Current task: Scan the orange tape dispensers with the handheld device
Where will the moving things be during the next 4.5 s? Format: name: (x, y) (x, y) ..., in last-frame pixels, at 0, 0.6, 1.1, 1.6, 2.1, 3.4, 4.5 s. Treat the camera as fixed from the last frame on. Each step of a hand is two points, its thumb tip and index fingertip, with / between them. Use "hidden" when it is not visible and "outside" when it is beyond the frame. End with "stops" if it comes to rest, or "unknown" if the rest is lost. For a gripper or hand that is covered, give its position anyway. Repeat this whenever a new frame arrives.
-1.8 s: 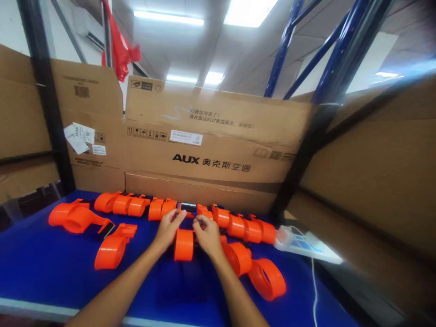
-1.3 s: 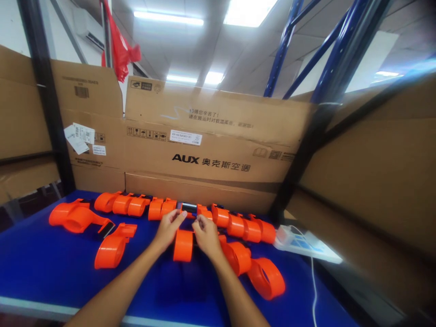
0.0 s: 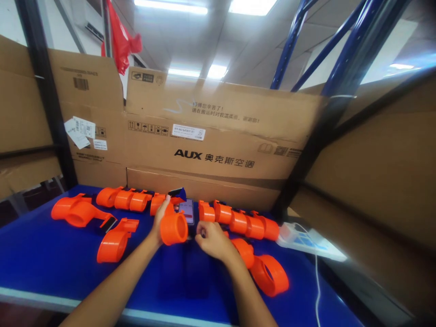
orange tape dispenser: (173, 225) (179, 234) (186, 245) (185, 250) (181, 246) (183, 251) (178, 246)
left hand: (170, 194)/(176, 204) (179, 202)/(180, 209) (190, 212)/(191, 211) (193, 213)/(192, 214) (188, 208)/(186, 211) (192, 213)/(191, 214) (187, 209)/(185, 211)
right hand: (200, 236)/(199, 237) (200, 234)/(196, 239) (198, 220)/(200, 206) (197, 223)/(195, 210) (194, 223)/(192, 209) (196, 223)/(195, 216) (197, 219)/(194, 211)

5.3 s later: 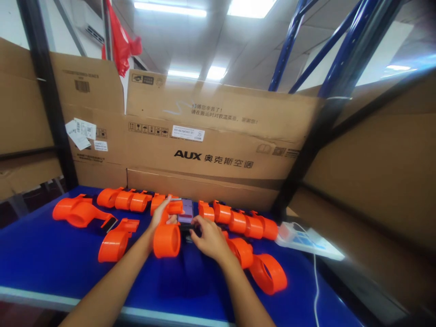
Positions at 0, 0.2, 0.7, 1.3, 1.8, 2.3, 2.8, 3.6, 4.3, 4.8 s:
orange tape dispenser: (167, 237) (169, 239) (179, 252) (184, 246) (167, 229) (175, 231) (187, 216) (177, 221) (134, 213) (142, 205)
orange tape dispenser: (139, 202) (139, 202) (139, 202) (139, 202) (139, 202) (139, 202) (139, 202) (141, 201) (135, 178) (151, 177)
left hand: (170, 193)/(180, 210) (174, 196)/(182, 213) (186, 207)/(188, 211) (192, 218)/(189, 208) (172, 199)/(171, 195) (178, 202)/(174, 198) (177, 201)/(179, 197) (145, 208)/(144, 193) (141, 185)/(136, 169) (158, 187)/(154, 168)
right hand: (194, 229)/(192, 223) (197, 232)/(195, 228) (195, 218)/(193, 210) (203, 210)/(203, 210) (188, 225)/(187, 227) (192, 221)/(188, 212) (183, 231)/(191, 203) (176, 234)/(183, 206) (129, 226)/(137, 203) (145, 211)/(143, 208)

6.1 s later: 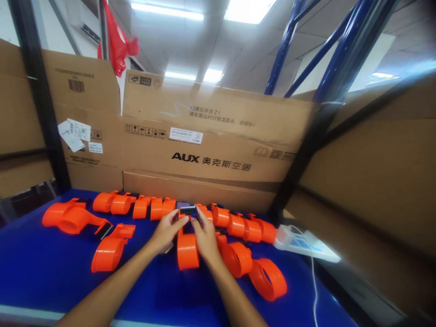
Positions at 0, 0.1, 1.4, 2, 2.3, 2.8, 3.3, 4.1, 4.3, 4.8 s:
orange tape dispenser: (187, 248) (183, 249) (179, 257) (180, 254) (181, 254) (166, 242) (166, 237) (181, 257) (178, 262) (179, 263)
left hand: (188, 217)/(190, 209) (185, 214)/(187, 209) (185, 220)/(186, 215) (184, 218)/(184, 212) (183, 218)/(185, 212) (167, 206)/(172, 214) (166, 204)/(165, 215) (185, 221)/(186, 218) (187, 223)/(188, 221) (188, 223)/(189, 219)
right hand: (193, 216)/(192, 204) (192, 219)/(191, 206) (191, 229)/(196, 237) (192, 227)/(195, 236) (192, 226)/(194, 235) (189, 228)/(191, 231) (175, 248)/(172, 247) (192, 227)/(193, 216) stops

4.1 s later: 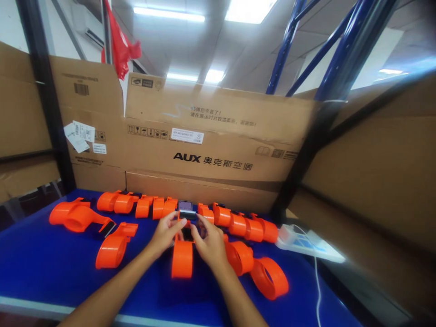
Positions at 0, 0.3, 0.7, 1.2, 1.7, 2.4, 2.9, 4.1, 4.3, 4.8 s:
orange tape dispenser: (182, 255) (179, 260) (180, 261) (176, 253) (179, 255) (177, 257) (173, 258) (170, 254) (171, 255) (174, 260)
left hand: (187, 220)/(187, 217) (189, 222)/(189, 220) (189, 222)/(190, 219) (183, 215)/(184, 216) (185, 218)/(186, 217) (187, 220)/(187, 219) (181, 214)/(184, 220) (176, 213)/(177, 220) (178, 214)/(178, 220) (183, 217)/(184, 221)
right hand: (193, 226)/(194, 216) (193, 228)/(194, 216) (194, 229)/(193, 217) (191, 228)/(189, 211) (194, 230)/(191, 212) (194, 232)/(191, 217) (190, 230)/(191, 217) (205, 232)/(201, 228) (204, 231)/(200, 228) (190, 229)/(186, 217)

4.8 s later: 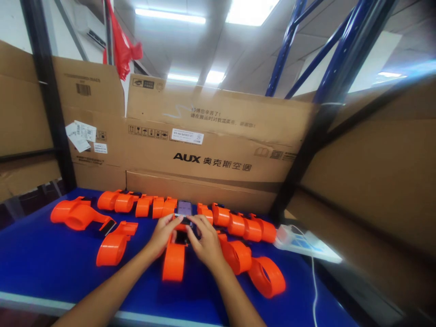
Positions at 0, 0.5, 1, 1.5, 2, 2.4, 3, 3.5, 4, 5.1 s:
orange tape dispenser: (174, 258) (171, 256) (169, 253) (174, 263) (175, 259) (157, 244) (162, 240) (173, 238) (190, 216) (168, 237)
small metal blade: hidden hidden (177, 212) (184, 220) (186, 217) (200, 214) hidden hidden hidden hidden
right hand: (190, 228)/(186, 216) (195, 231)/(193, 226) (195, 229)/(193, 227) (192, 221)/(190, 222) (194, 219)/(194, 220) (203, 216)/(202, 217) (182, 234)/(175, 228) (172, 256)/(178, 218) (188, 226)/(197, 206) (167, 254)/(171, 224)

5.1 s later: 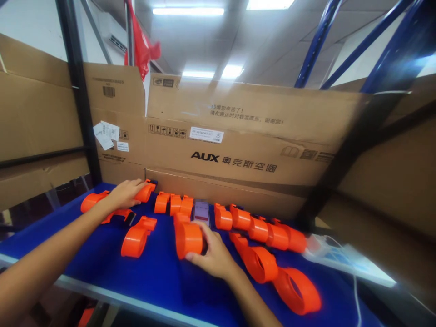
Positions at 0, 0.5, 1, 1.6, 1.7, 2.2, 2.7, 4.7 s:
orange tape dispenser: (188, 237) (153, 240) (153, 236) stops
orange tape dispenser: (144, 192) (183, 189) (210, 220) (205, 235) (207, 239) (203, 246) (200, 249) (187, 239)
left hand: (140, 201)/(149, 184) (183, 204)/(191, 176) (206, 233)/(212, 199) (199, 213)/(198, 205) (200, 214)/(201, 206) (202, 220)/(200, 206) (201, 216)/(201, 212) (187, 207)/(186, 219)
right hand: (186, 254)/(189, 224) (157, 247)/(161, 235) (224, 201)/(226, 194) (214, 212)/(216, 198) (212, 214)/(213, 199) (212, 223)/(211, 225) (211, 225)/(208, 227) (208, 243)/(212, 245)

